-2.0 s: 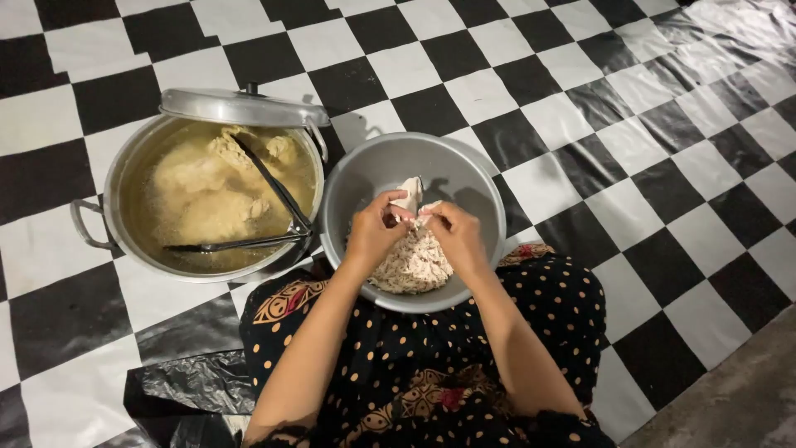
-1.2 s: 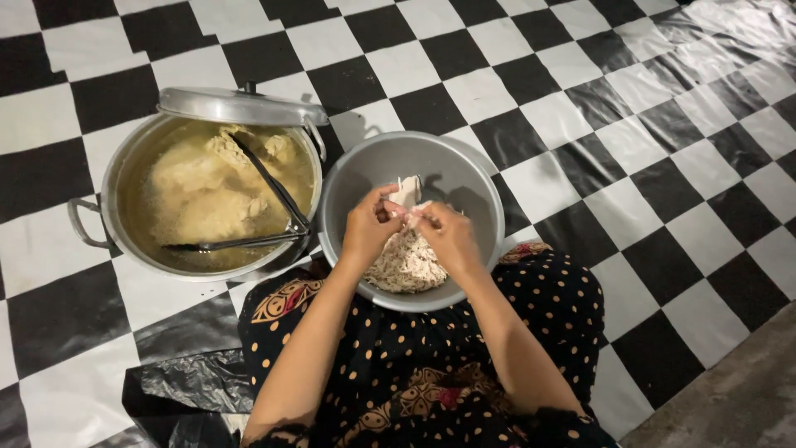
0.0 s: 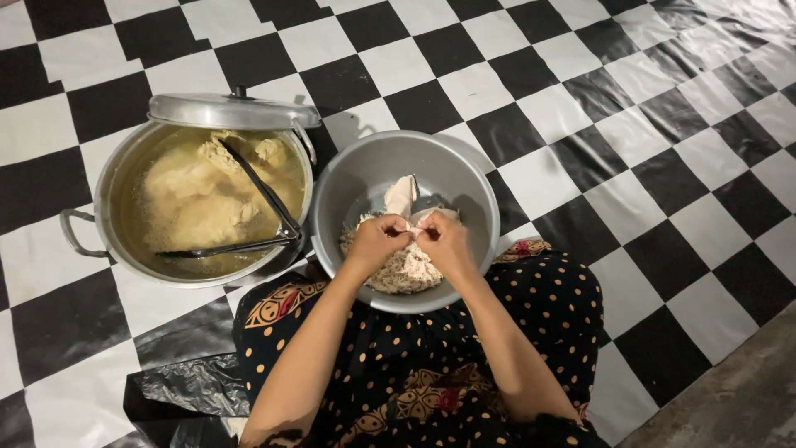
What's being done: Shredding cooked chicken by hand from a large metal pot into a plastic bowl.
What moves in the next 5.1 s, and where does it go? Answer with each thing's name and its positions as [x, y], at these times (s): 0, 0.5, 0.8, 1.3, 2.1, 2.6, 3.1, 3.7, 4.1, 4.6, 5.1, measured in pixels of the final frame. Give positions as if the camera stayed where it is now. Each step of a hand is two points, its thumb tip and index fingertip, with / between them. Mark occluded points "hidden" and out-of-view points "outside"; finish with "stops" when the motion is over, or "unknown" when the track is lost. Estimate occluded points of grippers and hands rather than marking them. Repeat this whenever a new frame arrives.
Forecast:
small strip of cooked chicken: [414, 230] [418, 231] [413, 224] [403, 218] hidden hidden hidden hidden hidden hidden hidden
left hand: [413, 241]/[408, 234] [411, 238]/[411, 233] [404, 233]/[406, 224] [397, 229]/[398, 208] [346, 244]/[342, 249] [376, 247]/[370, 244] [395, 251]/[394, 253] [398, 252]/[398, 255] [374, 226]/[381, 218] [400, 229]/[403, 189] [423, 260]/[426, 264]
right hand: [422, 237]/[421, 230] [429, 231]/[427, 226] [422, 233]/[419, 224] [410, 222]/[408, 216] [448, 243]/[439, 246] [440, 253]/[432, 258] [439, 239]/[440, 236] [463, 249]/[456, 243] [454, 237]/[441, 245] [409, 238]/[411, 222] [444, 268]/[451, 253]

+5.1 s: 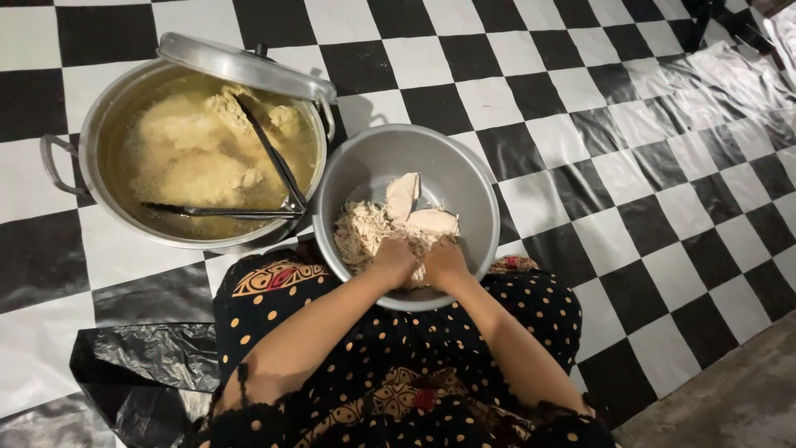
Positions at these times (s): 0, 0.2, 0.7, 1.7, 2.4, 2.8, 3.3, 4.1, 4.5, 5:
pale chunk of cooked chicken breast: [432, 221] [432, 221] [432, 221] [429, 221] [428, 214] [459, 206] [422, 204] [413, 217] [418, 220] [420, 220]
left hand: [402, 266]/[404, 271] [399, 262]/[396, 263] [429, 246]/[422, 240] [382, 236]/[385, 243] [427, 220]/[421, 208] [401, 202]/[405, 189] [416, 216]/[420, 197] [409, 224]/[427, 199] [412, 233]/[412, 220] [412, 232]/[414, 220]
right hand: [422, 277]/[431, 264] [433, 257]/[430, 254] [432, 245]/[436, 226] [430, 228]/[424, 212] [427, 220]/[434, 206] [449, 208]/[454, 198] [424, 216]/[430, 199] [442, 220]/[443, 209] [423, 230]/[426, 220] [429, 226]/[431, 221]

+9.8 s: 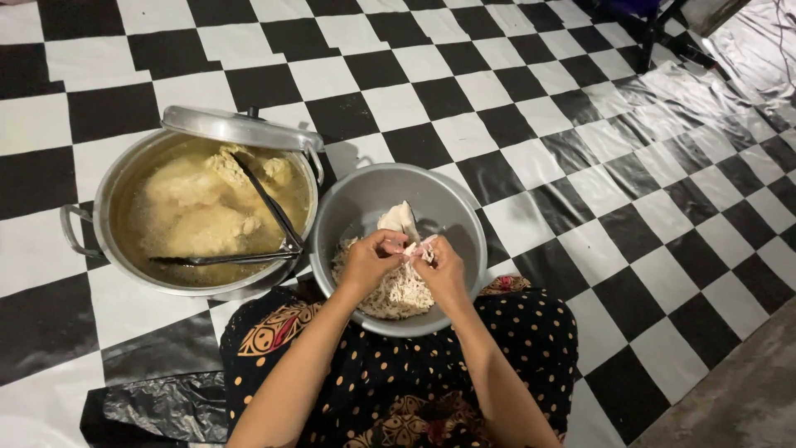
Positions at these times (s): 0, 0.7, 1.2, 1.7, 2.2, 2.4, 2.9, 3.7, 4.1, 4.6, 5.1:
pale chunk of cooked chicken breast: [417, 251] [412, 250] [414, 252] [413, 253] [417, 254] [416, 257] [416, 252] [411, 250] [409, 249] [396, 241] [409, 244]
left hand: [406, 264]/[405, 239] [405, 256]/[397, 223] [405, 260]/[396, 221] [404, 260]/[394, 218] [405, 261]/[397, 220] [408, 262]/[400, 223] [400, 254]/[397, 224] [375, 270]/[379, 266] [406, 262]/[402, 253] [395, 245]/[390, 239] [392, 243]/[389, 233]
right hand: [415, 261]/[420, 254] [429, 256]/[425, 249] [429, 258]/[427, 254] [421, 261]/[421, 257] [417, 262]/[418, 258] [422, 260]/[424, 253] [434, 255]/[436, 246] [428, 243]/[433, 237] [415, 254]/[419, 234] [430, 257]/[433, 242] [425, 250]/[426, 239]

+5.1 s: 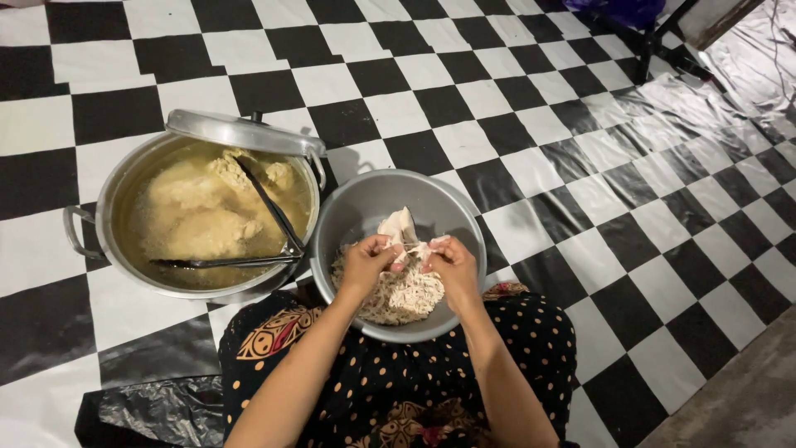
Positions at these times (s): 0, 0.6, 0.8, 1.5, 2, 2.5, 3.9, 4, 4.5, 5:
pale chunk of cooked chicken breast: [413, 251] [406, 253] [409, 253] [410, 253] [406, 250] [396, 247] [415, 253] [409, 251] stops
left hand: [396, 250]/[393, 240] [406, 259]/[398, 245] [405, 260]/[400, 246] [409, 260]/[405, 244] [403, 257]/[401, 240] [403, 256]/[400, 242] [401, 266]/[413, 255] [403, 267]/[412, 249] [409, 256]/[405, 242] [408, 264]/[408, 243]
right hand: [429, 258]/[430, 247] [428, 261]/[427, 250] [422, 265]/[424, 258] [435, 257]/[425, 251] [415, 262]/[416, 249] [441, 243]/[431, 235] [439, 258]/[438, 249] stops

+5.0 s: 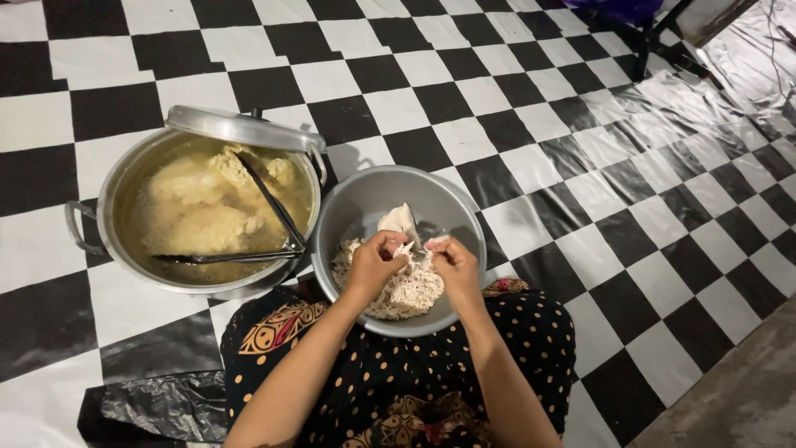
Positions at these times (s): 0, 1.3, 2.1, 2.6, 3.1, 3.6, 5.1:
left hand: [406, 264]/[406, 242] [405, 268]/[402, 260] [406, 267]/[400, 244] [405, 265]/[397, 229] [403, 261]/[398, 226] [410, 267]/[399, 228] [403, 258]/[389, 223]
right hand: [433, 258]/[428, 250] [425, 264]/[423, 260] [428, 265]/[420, 263] [414, 263]/[412, 255] stops

